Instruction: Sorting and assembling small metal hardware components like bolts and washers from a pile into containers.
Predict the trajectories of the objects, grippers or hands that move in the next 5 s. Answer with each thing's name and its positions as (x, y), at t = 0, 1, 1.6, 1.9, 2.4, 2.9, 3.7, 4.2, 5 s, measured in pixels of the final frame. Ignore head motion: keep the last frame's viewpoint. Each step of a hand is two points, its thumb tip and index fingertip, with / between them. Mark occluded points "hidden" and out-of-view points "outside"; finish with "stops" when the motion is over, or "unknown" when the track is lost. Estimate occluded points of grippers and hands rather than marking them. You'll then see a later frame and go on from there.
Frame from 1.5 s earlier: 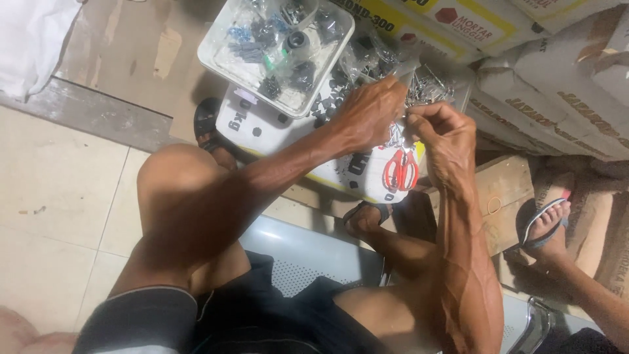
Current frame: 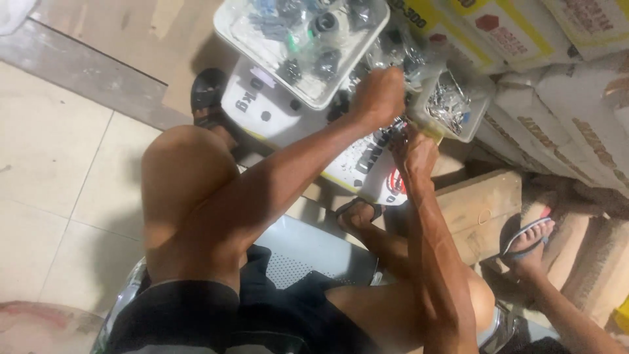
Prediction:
small silver rivet: hidden (428, 125) (466, 122) (443, 123) (435, 124) hidden hidden hidden hidden
left hand: (398, 100)/(393, 93) (413, 114)/(432, 106) (430, 101)/(434, 117) (429, 116)/(425, 127) (427, 113)/(424, 113) (403, 112)/(402, 111) (417, 122)/(414, 121) (425, 118)/(425, 120) (420, 112)/(419, 125)
right hand: (405, 136)/(403, 134) (432, 131)/(431, 122) (463, 130)/(471, 123) (444, 132)/(445, 124) (434, 129)/(438, 118) (402, 139)/(413, 144) (405, 127)/(404, 117) (434, 126)/(430, 126) (434, 122)/(438, 119)

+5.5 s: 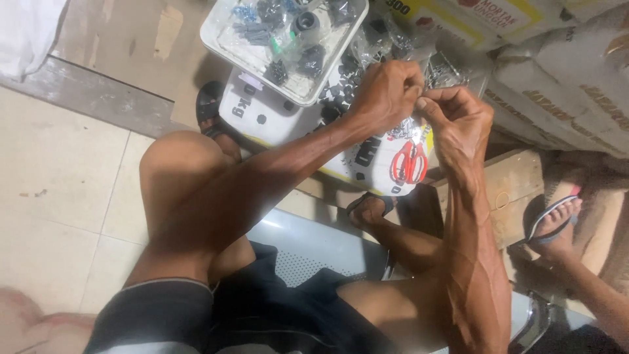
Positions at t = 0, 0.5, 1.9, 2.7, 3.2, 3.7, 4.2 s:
small silver rivet: (422, 96) (426, 109) (436, 97) (416, 95) hidden hidden hidden
left hand: (412, 89)/(417, 95) (369, 97)/(378, 110) (419, 76)/(418, 72) (416, 92)/(417, 94) (412, 67)/(405, 74) (372, 108)/(366, 101) (350, 99)/(352, 93)
right hand: (418, 98)/(425, 101) (435, 112)/(438, 120) (455, 114)/(450, 103) (419, 112)/(413, 112) (390, 108)/(396, 114) (380, 101)/(386, 96) (404, 102)/(402, 105)

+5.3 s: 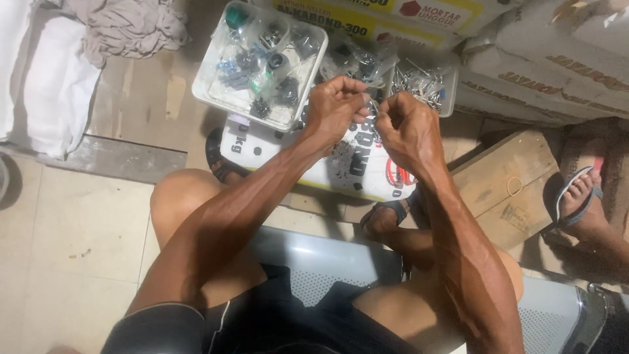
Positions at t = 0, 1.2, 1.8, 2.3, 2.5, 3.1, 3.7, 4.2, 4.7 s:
small silver rivet: (374, 106) (389, 90) hidden hidden hidden hidden hidden hidden hidden
small silver rivet: hidden hidden hidden hidden hidden hidden (382, 111) (380, 98) (379, 97)
left hand: (365, 97)/(366, 90) (373, 81)/(380, 81) (375, 105)/(377, 94) (363, 110)/(369, 100) (367, 113)/(369, 107) (353, 125)/(349, 117) (339, 122)/(340, 125) (360, 85)/(361, 77) (365, 78)/(361, 75)
right hand: (387, 118)/(381, 118) (376, 101)/(384, 72) (364, 114)/(365, 112) (355, 134)/(352, 129) (361, 133)/(358, 127) (370, 125)/(369, 124) (391, 111)/(383, 106) (389, 100)/(384, 89) (386, 94)/(383, 88)

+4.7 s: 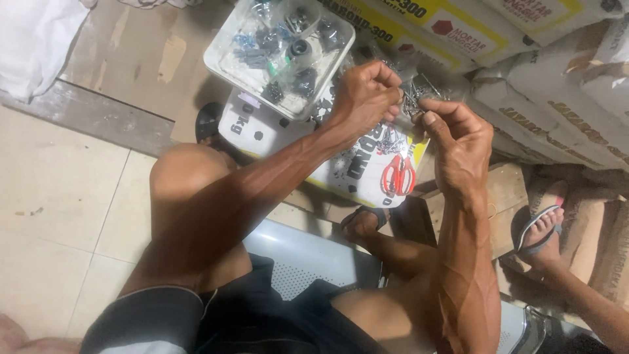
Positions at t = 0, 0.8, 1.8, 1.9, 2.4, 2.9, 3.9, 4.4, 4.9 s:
small silver rivet: (417, 114) (398, 110) hidden hidden hidden hidden hidden hidden hidden
small silver rivet: hidden hidden hidden hidden (393, 127) (399, 126) (406, 118) (410, 114) (414, 109)
left hand: (403, 92)/(400, 88) (392, 111)/(399, 119) (362, 130)/(361, 124) (358, 134)/(357, 124) (349, 126)/(348, 128) (383, 103)/(384, 97) (395, 99)/(396, 100) (397, 100)/(398, 93) (396, 98)/(396, 91)
right hand: (425, 113)/(422, 106) (397, 113)/(397, 107) (376, 152)/(380, 138) (382, 145)/(381, 142) (399, 127)/(396, 126) (408, 126)/(404, 121) (412, 118)/(408, 117) (418, 112)/(415, 110) (422, 107)/(416, 106)

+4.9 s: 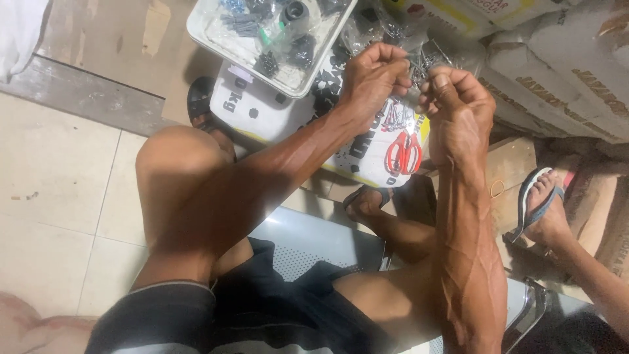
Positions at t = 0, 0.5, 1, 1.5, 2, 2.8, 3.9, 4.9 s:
small silver rivet: (427, 79) (417, 78) (414, 72) hidden hidden hidden hidden hidden
small silver rivet: hidden hidden hidden hidden hidden (422, 95) (430, 83) hidden
left hand: (405, 66)/(406, 58) (398, 67)/(403, 64) (410, 70)/(415, 70) (367, 105)/(371, 107) (362, 159)/(362, 152) (389, 115)/(390, 120) (416, 63)/(416, 62) (355, 112)/(352, 109)
right hand: (436, 76)/(430, 76) (427, 75)/(423, 78) (421, 67)/(418, 67) (379, 108)/(378, 101) (386, 128)/(390, 124) (421, 97)/(432, 89) (437, 86)/(440, 84) (388, 111)/(388, 106)

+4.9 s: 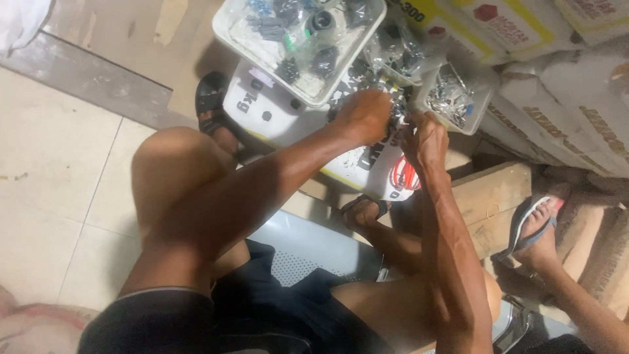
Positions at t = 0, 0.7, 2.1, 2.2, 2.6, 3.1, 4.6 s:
small silver rivet: hidden hidden (450, 122) (447, 122) (434, 124) (435, 116) hidden
left hand: (377, 127)/(374, 123) (355, 117)/(353, 115) (432, 105)/(433, 95) (432, 105)/(433, 96) (426, 108)/(432, 103) (429, 107)/(435, 112) (348, 126)/(349, 123)
right hand: (406, 128)/(406, 123) (403, 149)/(403, 140) (463, 126)/(456, 118) (459, 130)/(452, 121) (447, 133)/(442, 126) (442, 118)/(439, 117) (408, 147)/(402, 146)

